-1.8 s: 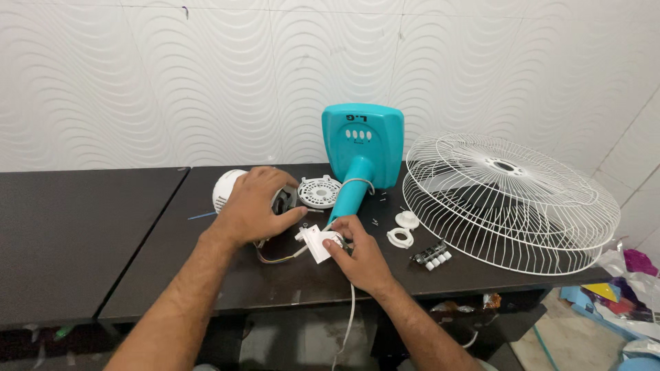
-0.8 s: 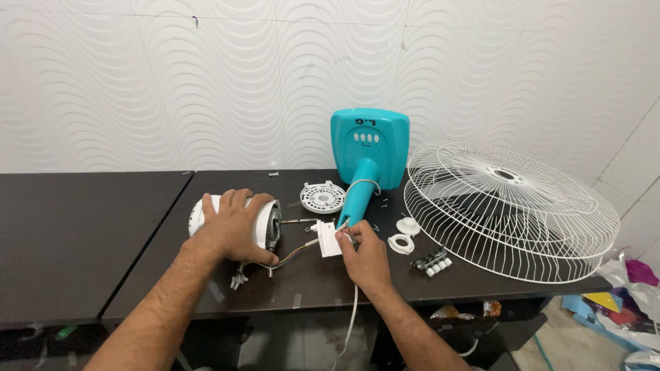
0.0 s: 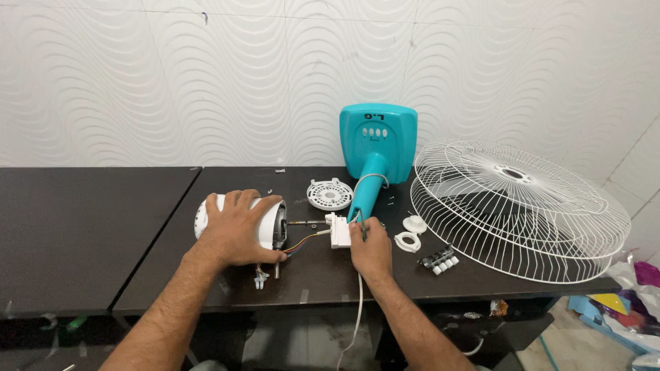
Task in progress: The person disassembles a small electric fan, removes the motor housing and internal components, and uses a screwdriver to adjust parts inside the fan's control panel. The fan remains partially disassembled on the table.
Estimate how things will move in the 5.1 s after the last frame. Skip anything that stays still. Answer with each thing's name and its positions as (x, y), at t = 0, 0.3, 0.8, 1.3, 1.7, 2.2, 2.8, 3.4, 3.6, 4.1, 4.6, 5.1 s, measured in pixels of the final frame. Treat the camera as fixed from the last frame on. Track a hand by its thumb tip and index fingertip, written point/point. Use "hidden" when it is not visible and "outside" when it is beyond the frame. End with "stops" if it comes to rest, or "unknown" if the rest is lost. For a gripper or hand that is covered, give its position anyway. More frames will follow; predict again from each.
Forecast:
white fan motor housing: (240, 222) (244, 223) (252, 224) (249, 223) (250, 223) (250, 220) (243, 222) (243, 222) (244, 221) (243, 195) stops
white plastic neck bracket: (340, 231) (336, 234) (340, 236) (326, 236) (336, 230) (343, 233) (338, 236) (333, 239) (338, 239) (315, 234) (319, 235) (308, 240)
green-handled screwdriver: (363, 229) (357, 233) (367, 227) (333, 238) (345, 234) (366, 227) hidden hidden hidden (375, 223) (360, 208) (357, 209)
left hand: (281, 264)/(278, 200) (284, 266)/(282, 199) (297, 262)/(291, 200) (299, 248)/(288, 199) (298, 247)/(288, 200) (297, 231)/(285, 196) (277, 204)/(272, 199) (311, 253)/(306, 228) (306, 255)/(303, 235) (271, 238)/(272, 231) (328, 244)/(318, 202) (315, 257)/(313, 222)
right hand: (352, 225)/(359, 234) (346, 224)/(354, 231) (362, 224)/(367, 217) (318, 260)/(336, 226) (331, 237)/(350, 228) (334, 245)/(355, 227) (322, 237)/(325, 226) (325, 223)/(330, 218) (347, 214)/(342, 200) (362, 208)/(358, 189) (351, 225)/(347, 211) (350, 224)/(344, 214)

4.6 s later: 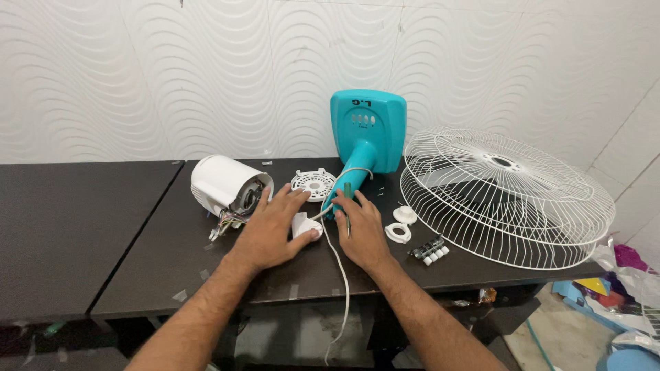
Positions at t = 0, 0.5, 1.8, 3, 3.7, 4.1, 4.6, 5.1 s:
white fan motor housing: (230, 187) (230, 187) (225, 184) (218, 186) (218, 186) (218, 186) (212, 179) (222, 177)
white plastic neck bracket: (306, 227) (296, 231) (263, 233) (232, 253) stops
teal fan base and stand: (365, 145) (365, 145) (365, 145) (346, 154) (276, 150) (277, 153) (272, 153) (256, 152)
green-handled screwdriver: (348, 198) (345, 199) (285, 207) (361, 195) (354, 194) (352, 195) (314, 185) (292, 189)
white power cord: (345, 283) (345, 283) (345, 283) (317, 291) (309, 286) (309, 287) (300, 297) (300, 297)
left hand: (316, 235)/(305, 193) (303, 248)/(301, 214) (203, 199)/(207, 176) (321, 204)/(307, 189) (281, 190)/(265, 183) (279, 193)/(267, 188) (246, 195)/(206, 166) (247, 202)/(220, 167)
right hand: (339, 215)/(334, 201) (338, 214)/(332, 204) (261, 243)/(267, 219) (338, 201)/(343, 189) (331, 204)/(336, 194) (328, 207)/(334, 199) (272, 213)/(303, 176) (249, 218)/(279, 179)

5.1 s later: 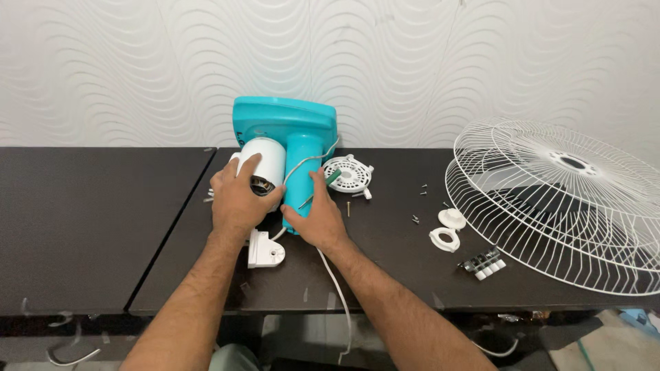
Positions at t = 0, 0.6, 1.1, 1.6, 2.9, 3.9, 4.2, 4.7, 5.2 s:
white fan motor housing: (259, 167) (255, 166) (261, 169) (245, 180) stops
green-handled screwdriver: (329, 181) (329, 180) (335, 187) (378, 195) (399, 203) stops
left hand: (283, 193)/(257, 156) (282, 193)/(271, 162) (284, 199)/(274, 167) (357, 206)/(354, 188) (354, 231)/(352, 212) (457, 311)/(465, 285) (440, 292)/(446, 257) (428, 270)/(433, 227) (440, 289)/(453, 242)
right hand: (285, 210)/(316, 170) (287, 211)/(315, 172) (291, 220)/(321, 177) (363, 225)/(362, 195) (378, 222)/(383, 199) (382, 227)/(385, 207) stops

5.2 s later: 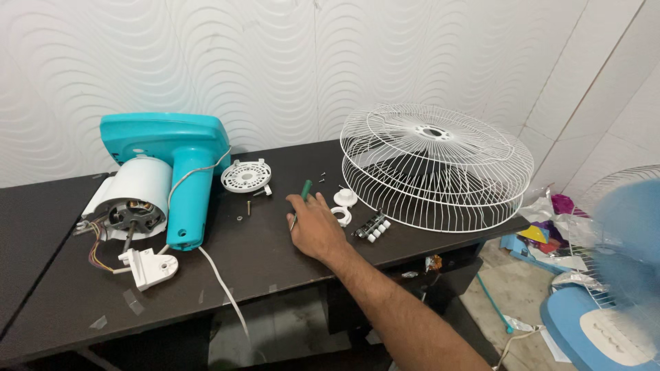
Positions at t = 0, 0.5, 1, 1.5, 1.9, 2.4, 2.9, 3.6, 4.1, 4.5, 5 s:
green-handled screwdriver: (304, 193) (307, 188) (317, 188) (319, 189) (332, 186) (315, 180) (316, 180) (309, 185) (310, 179) (296, 184) (304, 171)
white round blade cap: (345, 197) (345, 197) (345, 197) (345, 197) (345, 194) (299, 198) (291, 200) (303, 190) stops
left hand: (305, 252)/(321, 211) (297, 167)/(300, 153) (282, 210)/(270, 192) (283, 215)/(274, 197) (282, 212)/(275, 201) (279, 208)/(278, 195) (281, 215)/(283, 195) (260, 205)/(255, 199) (267, 201)/(265, 194) (274, 186)/(273, 175) (240, 176)/(222, 166)
right hand: (290, 214)/(291, 197) (294, 211)/(291, 192) (301, 212)/(303, 195) (303, 214)/(307, 195) (307, 211)/(323, 189) (301, 203)/(303, 184) (302, 210)/(301, 193) (300, 207)/(296, 192) (295, 198)/(292, 186) (293, 186)/(297, 176) (303, 173)/(299, 171)

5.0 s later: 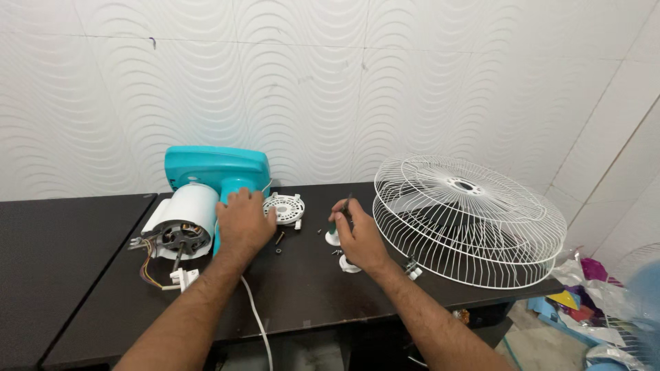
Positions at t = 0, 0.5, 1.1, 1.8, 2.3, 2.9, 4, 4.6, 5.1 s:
white fan motor housing: (186, 221) (186, 221) (186, 221) (186, 221) (181, 212) stops
teal fan base and stand: (230, 182) (230, 182) (255, 158) (297, 213) (277, 217) (283, 223) (273, 229) stops
green-handled screwdriver: (339, 214) (300, 246) (330, 235) (332, 247) (286, 270) (255, 275) (435, 268) (437, 244) hidden
white wire fan grille: (469, 206) (469, 206) (469, 206) (469, 206) (469, 206) (469, 206) (474, 205) (446, 202) (438, 199)
white power cord: (259, 323) (259, 323) (255, 308) (238, 315) stops
left hand: (275, 212)/(260, 202) (240, 220)/(217, 220) (264, 218)/(235, 195) (247, 259)/(247, 219) (202, 232)/(205, 211) (279, 224)/(276, 188) (385, 246)/(387, 231) (388, 232)/(391, 237) (372, 224)/(380, 227)
right hand: (338, 216)/(334, 214) (310, 253)/(306, 248) (327, 234)/(331, 223) (307, 239)/(329, 234) (269, 261)/(292, 256) (239, 271)/(266, 259) (455, 233)/(438, 228) (421, 230)/(410, 231) (422, 251)/(430, 242)

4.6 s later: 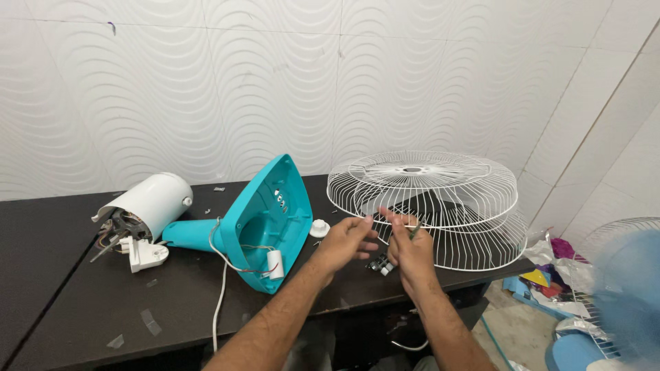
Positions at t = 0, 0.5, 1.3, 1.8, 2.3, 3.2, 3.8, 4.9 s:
green-handled screwdriver: (415, 231) hidden hidden hidden hidden (506, 306) hidden (458, 283)
white wire fan grille: (422, 189) (415, 187) (414, 189) (407, 190) (405, 194) (427, 193) (430, 194) (433, 193)
black vented base plate: (425, 211) (425, 211) (426, 222) (409, 222) (411, 232) (443, 253) (490, 341) (363, 265)
left hand: (367, 221)/(370, 226) (352, 215)/(359, 218) (348, 217)/(356, 215) (338, 210)/(347, 210) (333, 211)/(340, 214) (360, 207)/(361, 208) (362, 211)/(361, 209) (354, 214)/(358, 215)
right hand: (399, 218)/(389, 219) (401, 239)/(408, 230) (399, 237)/(412, 203) (411, 228)/(403, 205) (416, 263)/(403, 243) (481, 282)/(473, 287) (562, 334)/(524, 296) (427, 270)/(417, 243)

